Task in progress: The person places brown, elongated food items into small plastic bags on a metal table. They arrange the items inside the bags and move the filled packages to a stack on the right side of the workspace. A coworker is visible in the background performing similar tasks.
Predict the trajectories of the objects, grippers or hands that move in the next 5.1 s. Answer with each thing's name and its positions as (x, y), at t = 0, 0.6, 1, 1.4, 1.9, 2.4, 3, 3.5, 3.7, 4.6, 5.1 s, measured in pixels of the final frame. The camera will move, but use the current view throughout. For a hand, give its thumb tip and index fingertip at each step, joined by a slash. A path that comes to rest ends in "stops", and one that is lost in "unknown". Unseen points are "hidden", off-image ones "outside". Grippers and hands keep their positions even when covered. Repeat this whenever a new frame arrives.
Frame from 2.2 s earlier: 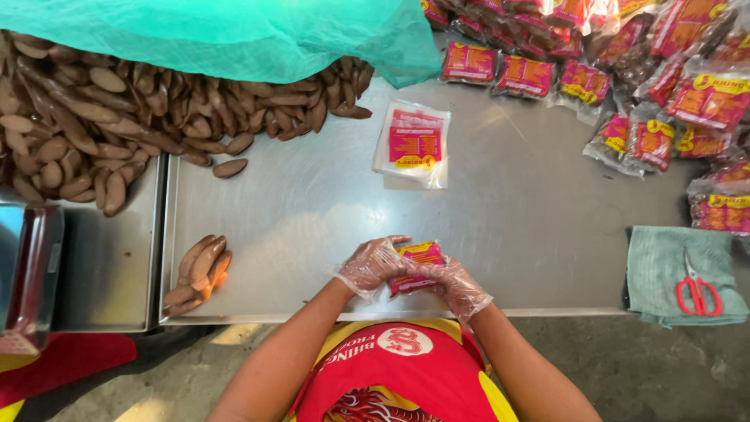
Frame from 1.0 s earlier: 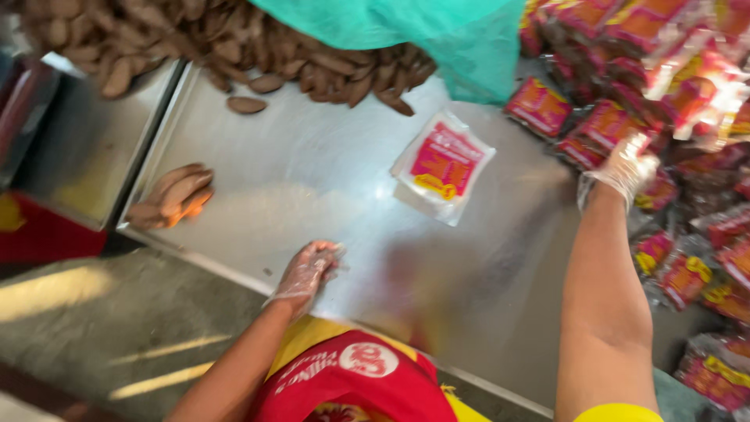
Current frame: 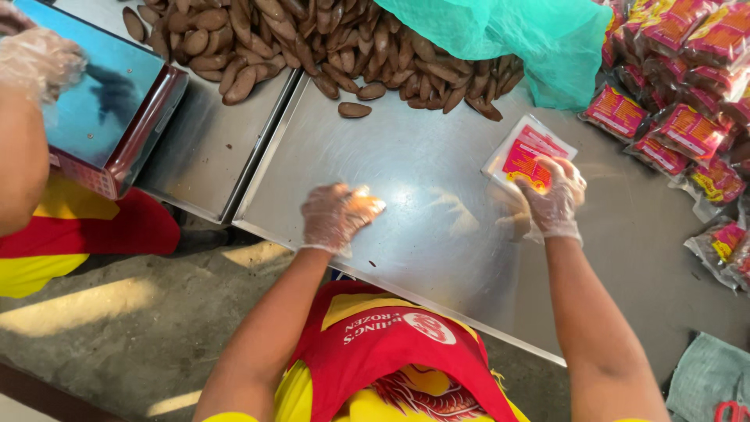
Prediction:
pink-labelled plastic bag: (531, 161) (529, 153) (582, 154) (496, 202) (439, 227) (420, 174) (459, 235) (456, 232) stops
bunch of brown sausage slices: (352, 207) (369, 237) (367, 239) (351, 238) (351, 238) (351, 238) (367, 235) (362, 217) stops
left hand: (378, 222)/(361, 196) (375, 235)/(365, 216) (375, 227)/(366, 204) (452, 222)/(448, 198) (426, 229)/(437, 208) (396, 202)/(403, 187) (401, 253)/(396, 241) (427, 268)/(427, 273) (423, 263)/(426, 266) (405, 237)/(397, 227) (381, 226)/(399, 219)
right hand: (516, 181)/(540, 161) (527, 171)/(525, 170) (600, 160)/(596, 160) (513, 201)/(511, 194) (447, 224)/(448, 234) (454, 213)/(451, 196) (457, 251)/(457, 232) (439, 236)/(443, 224) (444, 245)/(441, 222) (456, 240)/(444, 213) (452, 240)/(454, 223)

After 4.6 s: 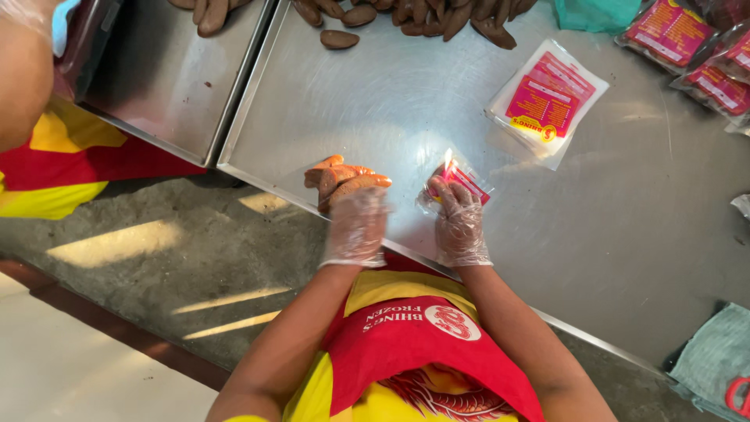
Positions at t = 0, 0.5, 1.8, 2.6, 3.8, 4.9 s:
pink-labelled plastic bag: (456, 188) (455, 189) (453, 191) (455, 189) (478, 209) (479, 202)
left hand: (389, 206)/(382, 195) (356, 200)/(378, 190) (367, 191)/(369, 173) (427, 218)/(427, 217) (387, 208)/(368, 185) (445, 236)/(450, 227)
right hand: (448, 209)/(435, 180) (446, 207)/(448, 189) (453, 217)/(446, 189) (454, 234)/(448, 199) (495, 223)/(489, 220) (497, 224)/(488, 220)

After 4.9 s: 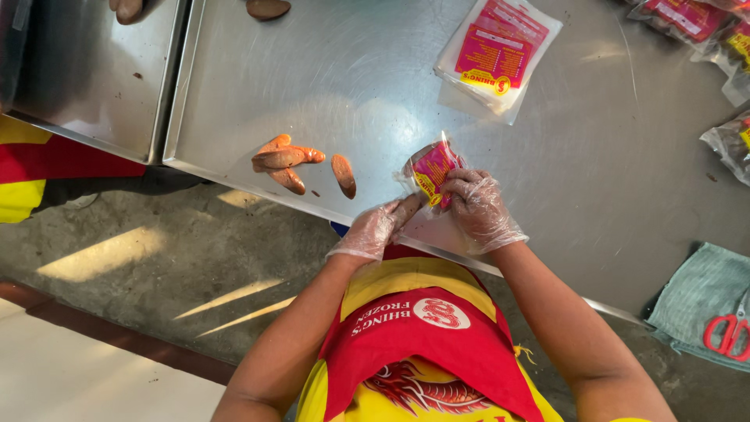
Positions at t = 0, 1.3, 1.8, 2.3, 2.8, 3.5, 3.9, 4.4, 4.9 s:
pink-labelled plastic bag: (435, 172) (433, 179) (440, 166) (444, 169) (446, 176) (456, 173) (450, 174) (457, 178) (457, 174)
brown sausage slice: (343, 176) (343, 176) (343, 176) (343, 176) (343, 176) (388, 206) hidden hidden hidden
brown sausage slice: (287, 179) (287, 179) (287, 179) (287, 179) (287, 179) (287, 179) (287, 179) (303, 187) (378, 221)
left hand: (403, 212)/(410, 201) (410, 214)/(421, 199) (282, 147)/(305, 155) (335, 196)/(334, 207) (416, 196)/(422, 193) (378, 213)/(384, 205) (428, 202)/(428, 200) (296, 183)/(322, 181) (369, 225)/(366, 224)
right hand: (456, 193)/(446, 190) (436, 156)/(420, 144) (405, 193)/(421, 158) (430, 193)/(436, 181) (424, 203)/(429, 183) (436, 204)/(445, 185) (431, 206)/(437, 190) (427, 209)/(455, 188) (429, 185)/(433, 175)

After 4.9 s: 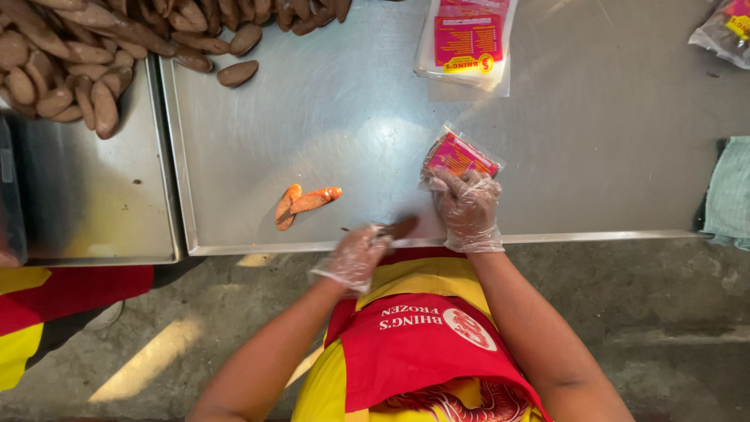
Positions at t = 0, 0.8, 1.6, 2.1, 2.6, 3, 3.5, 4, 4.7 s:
bunch of brown sausage slices: (302, 204) (302, 204) (302, 204) (302, 204) (298, 183) (315, 126) (434, 192) hidden hidden
brown sausage slice: (316, 199) (316, 199) (407, 214) hidden hidden hidden hidden hidden hidden
left hand: (390, 235)/(387, 235) (422, 192)/(425, 184) (394, 223)/(397, 211) (413, 203)/(432, 194) (297, 209)/(282, 185) (313, 154)/(307, 143) (425, 204)/(427, 208) (450, 182)/(454, 190) (428, 159)/(430, 150)
right hand: (437, 181)/(438, 170) (426, 194)/(422, 176) (442, 199)/(442, 181) (437, 200)/(445, 174) (469, 191)/(483, 158) (460, 195)/(466, 171) (456, 195)/(459, 172) (455, 200)/(453, 177) (463, 184)/(471, 156)

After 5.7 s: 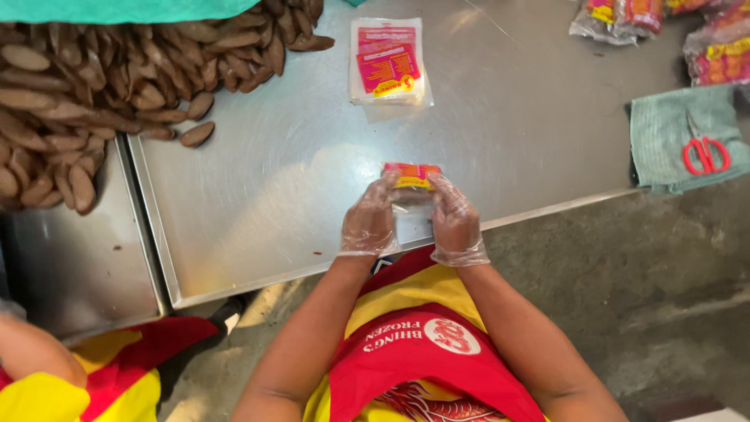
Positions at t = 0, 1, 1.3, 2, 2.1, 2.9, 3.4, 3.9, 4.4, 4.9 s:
pink-labelled plastic bag: (411, 182) (427, 162) (433, 161) (432, 185) (423, 188) (414, 195) (417, 187) (419, 175) (495, 58) outside
left hand: (383, 198)/(391, 172) (445, 158)/(440, 147) (441, 181)/(429, 182) (396, 165)/(412, 171) (384, 165)/(410, 176) (394, 210)/(396, 205) (393, 193)/(377, 182) (412, 198)/(401, 178) (496, 29)/(502, 34) outside
right hand: (438, 195)/(437, 169) (477, 117)/(472, 102) (456, 137)/(433, 143) (471, 156)/(434, 171) (434, 188)/(425, 173) (428, 205)/(432, 203) (425, 185)/(410, 170) (422, 198)/(415, 172) (558, 45)/(534, 39) (577, 58)/(571, 48)

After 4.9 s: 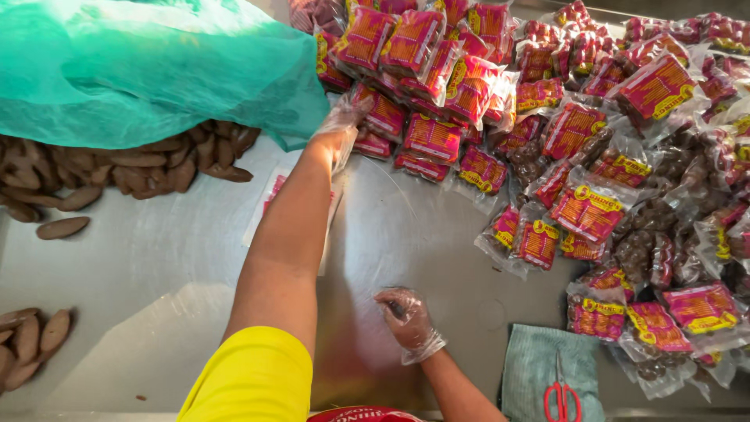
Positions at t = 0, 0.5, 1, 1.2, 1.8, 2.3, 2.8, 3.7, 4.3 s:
pink-labelled plastic bag: (379, 113) (354, 132) stops
empty pink-labelled plastic bag: (277, 197) (277, 197) (277, 197) (277, 197) (277, 197) (277, 233) (280, 251) (209, 340) (185, 321)
bunch of brown sausage slices: (29, 345) (29, 345) (29, 345) (56, 383) (109, 395) (114, 392) outside outside outside
left hand: (367, 101)/(362, 96) (277, 256)/(277, 248) outside outside outside outside/(23, 414) outside/(10, 410) (141, 383)/(132, 374) (53, 408)/(57, 396)
right hand: (385, 309)/(379, 302) (376, 304)/(370, 299) (351, 302)/(351, 296) (336, 309)/(338, 304) (284, 333)/(288, 325) (210, 306)/(212, 276) (233, 272)/(238, 269) (116, 411)/(111, 359) (131, 401)/(66, 363)

